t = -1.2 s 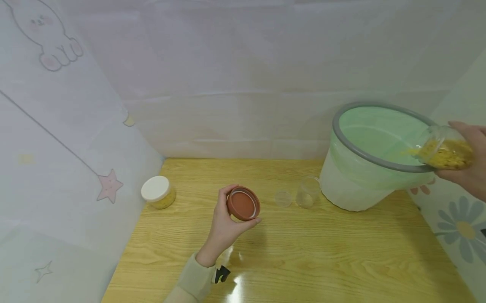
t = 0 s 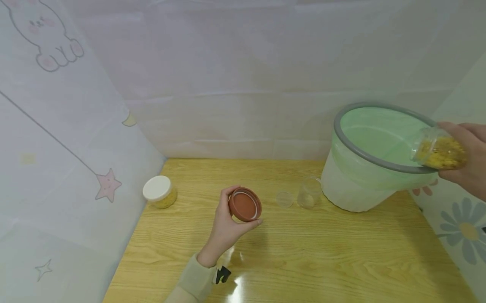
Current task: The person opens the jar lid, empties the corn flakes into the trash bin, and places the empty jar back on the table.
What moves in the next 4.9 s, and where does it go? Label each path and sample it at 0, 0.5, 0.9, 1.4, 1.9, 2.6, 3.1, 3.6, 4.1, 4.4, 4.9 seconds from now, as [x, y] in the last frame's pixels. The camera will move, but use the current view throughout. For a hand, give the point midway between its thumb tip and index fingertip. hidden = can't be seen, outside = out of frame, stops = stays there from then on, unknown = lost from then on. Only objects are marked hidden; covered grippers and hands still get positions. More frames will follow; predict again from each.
clear glass jar: [440, 149] [436, 148] [435, 148] [435, 148] [434, 148] [431, 147] stops
right hand: [453, 145] [451, 145] [449, 145] [448, 145] [449, 145] [447, 145] [445, 145] stops

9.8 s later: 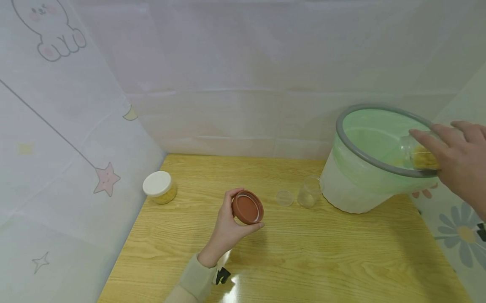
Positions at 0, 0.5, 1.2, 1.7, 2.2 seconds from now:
clear glass jar: [421, 151] [421, 152] [426, 148] [428, 145] [429, 140]
right hand: [441, 146] [442, 144] [448, 136] stops

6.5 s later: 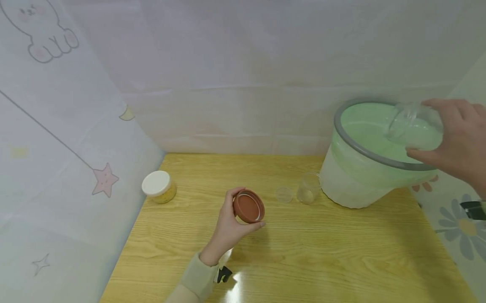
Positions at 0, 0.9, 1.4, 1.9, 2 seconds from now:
clear glass jar: hidden [402, 122] [394, 122] [374, 127] [368, 130]

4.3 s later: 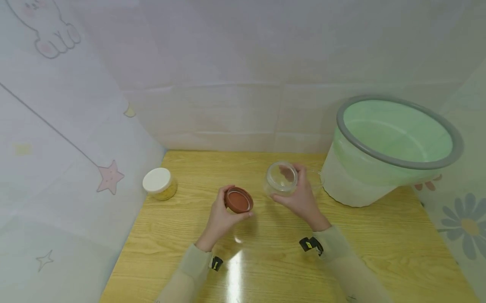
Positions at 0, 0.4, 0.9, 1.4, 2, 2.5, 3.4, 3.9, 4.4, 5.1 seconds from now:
clear glass jar: hidden [274, 183] [265, 189] [262, 190] stops

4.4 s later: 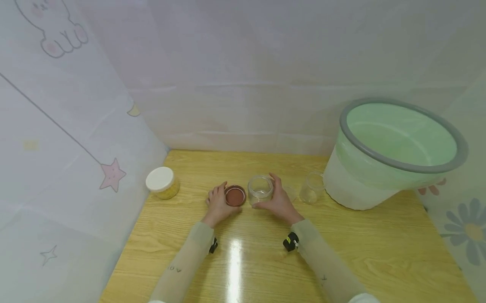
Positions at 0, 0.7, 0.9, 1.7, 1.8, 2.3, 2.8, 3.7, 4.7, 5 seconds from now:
white-lidded jar of corn flakes: [163, 183] [163, 183] [163, 183] [163, 183] [163, 183] [163, 183] [163, 183] [163, 182] [176, 179] [181, 176]
left hand: [239, 195] [229, 190] [227, 189] [198, 183] [193, 181] [172, 174] [164, 178] [165, 181] [178, 174] [183, 171]
right hand: [266, 189] [270, 183] [269, 184] [265, 188] [263, 190] [256, 200] stops

